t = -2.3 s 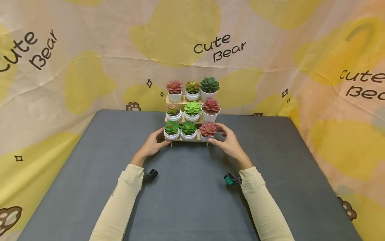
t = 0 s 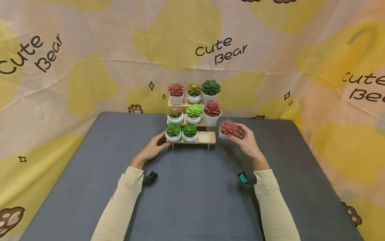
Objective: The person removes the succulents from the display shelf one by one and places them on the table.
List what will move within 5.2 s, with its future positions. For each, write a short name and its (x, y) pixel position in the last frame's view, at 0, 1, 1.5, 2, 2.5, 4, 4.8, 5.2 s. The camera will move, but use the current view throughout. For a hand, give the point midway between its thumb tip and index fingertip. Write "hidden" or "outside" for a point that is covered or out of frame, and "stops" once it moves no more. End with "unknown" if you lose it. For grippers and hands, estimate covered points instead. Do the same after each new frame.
pink succulent in small square white pot: (227, 130) (234, 135) (233, 137) stops
right hand: (229, 130) (234, 135) (233, 137) (236, 135) (240, 126) (201, 133) (190, 133) (189, 133)

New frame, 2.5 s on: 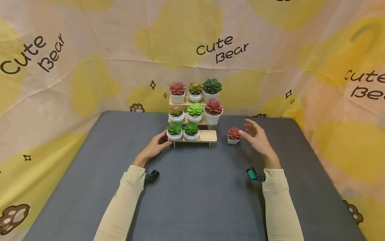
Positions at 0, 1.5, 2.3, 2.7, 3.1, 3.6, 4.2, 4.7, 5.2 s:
small green succulent in round white pot: (191, 132) (191, 132) (191, 132) (191, 131) (192, 132) (196, 132) (209, 134) (221, 132) (237, 128)
right hand: (241, 125) (202, 131) (192, 131) (190, 131) (192, 132) (195, 132) (208, 134) (221, 132) (237, 127)

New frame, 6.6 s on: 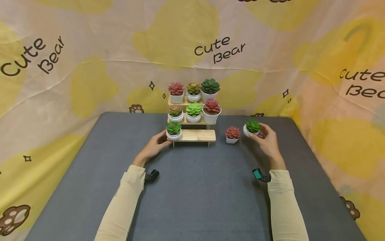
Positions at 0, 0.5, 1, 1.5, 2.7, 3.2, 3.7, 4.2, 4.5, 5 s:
small green succulent in round white pot: (252, 129) (251, 132) (250, 136) stops
right hand: (252, 128) (252, 132) (251, 135) (250, 136) (252, 128) (244, 125) (228, 128) (205, 133) (194, 135) (182, 133)

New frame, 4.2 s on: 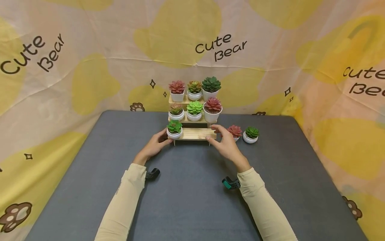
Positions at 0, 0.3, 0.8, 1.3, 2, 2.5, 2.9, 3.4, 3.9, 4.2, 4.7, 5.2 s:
leafy green succulent in round white pot: (174, 129) (174, 129) (174, 129) (174, 129) (175, 129) (175, 129) (178, 131) (187, 138) (205, 134) (216, 131) (232, 128) (242, 129)
right hand: (206, 132) (194, 134) (183, 132) (176, 130) (173, 129) (173, 129) (175, 132) (186, 137) (203, 133) (214, 130) (230, 129) (240, 129)

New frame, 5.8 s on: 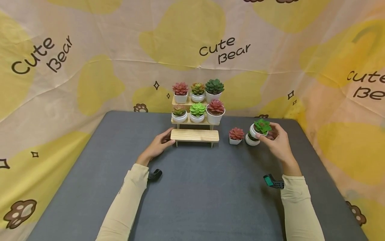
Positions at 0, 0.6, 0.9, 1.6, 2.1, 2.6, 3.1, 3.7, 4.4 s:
leafy green succulent in round white pot: (260, 129) (270, 130) (271, 130) (274, 134) (272, 138) stops
right hand: (259, 129) (268, 130) (270, 130) (272, 135) (270, 139) (270, 140) (270, 140) (270, 140) (277, 135)

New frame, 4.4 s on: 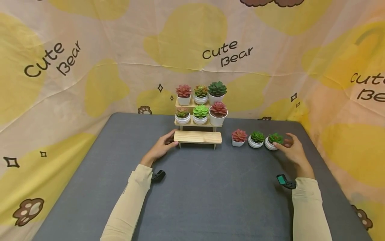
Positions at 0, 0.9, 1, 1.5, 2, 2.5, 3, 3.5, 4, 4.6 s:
dark red succulent in large white pot: (218, 114) (218, 114) (218, 114) (218, 114) (218, 114) (218, 114) (219, 114) (222, 115) (226, 117) (234, 125)
right hand: (279, 137) (266, 130) (261, 131) (247, 128) (230, 119) (220, 112) (218, 112) (222, 113) (226, 115) (235, 124)

